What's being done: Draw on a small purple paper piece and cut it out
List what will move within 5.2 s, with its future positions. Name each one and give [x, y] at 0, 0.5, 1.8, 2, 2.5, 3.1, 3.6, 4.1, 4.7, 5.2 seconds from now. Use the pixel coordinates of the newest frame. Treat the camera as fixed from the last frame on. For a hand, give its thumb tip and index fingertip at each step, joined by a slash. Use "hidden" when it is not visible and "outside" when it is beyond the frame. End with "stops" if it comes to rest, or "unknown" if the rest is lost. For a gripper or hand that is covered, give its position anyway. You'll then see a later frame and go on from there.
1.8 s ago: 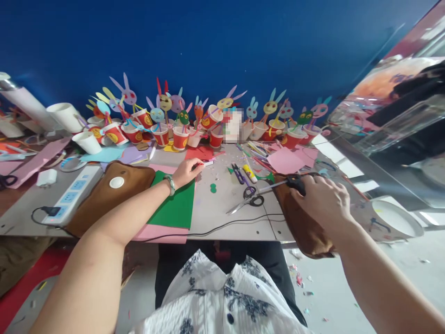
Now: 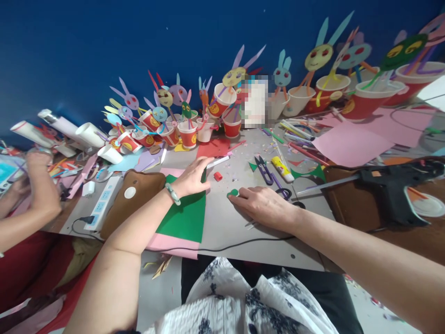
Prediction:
stack of green and pink paper sheets: [186, 213] [172, 204] [174, 204] [174, 201] [173, 202] [173, 204] [169, 207] stops
small purple paper piece: hidden [197, 194] [197, 194] [197, 194] [197, 194] [197, 194] [197, 194] [197, 194] [199, 193] [208, 200]
left hand: [207, 181]/[217, 159] [187, 172]/[200, 155] [190, 170]/[203, 156] [191, 167]/[200, 153] [188, 166]/[198, 154] [186, 164]/[197, 153] [192, 165]/[195, 163] [188, 157]/[192, 159] [190, 159]/[193, 160] [191, 160]/[194, 160]
right hand: [244, 201]/[238, 202] [241, 201]/[236, 199] [242, 202]/[239, 199] [240, 203]/[240, 204] [236, 211]/[234, 209] [224, 228]/[217, 212] [221, 247]/[204, 212] [212, 232]/[203, 203] [198, 227]/[191, 201] [218, 231]/[207, 203]

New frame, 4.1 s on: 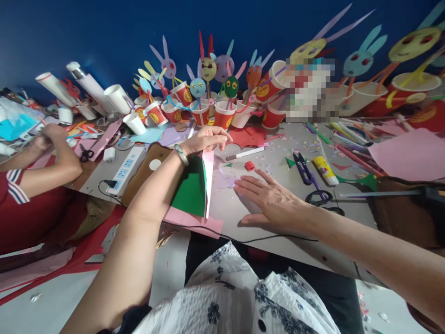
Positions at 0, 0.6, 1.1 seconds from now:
small purple paper piece: [225, 181] [227, 180] [238, 188]
right hand: [240, 220]/[232, 191] [224, 213]/[218, 186] [248, 221]/[238, 191]

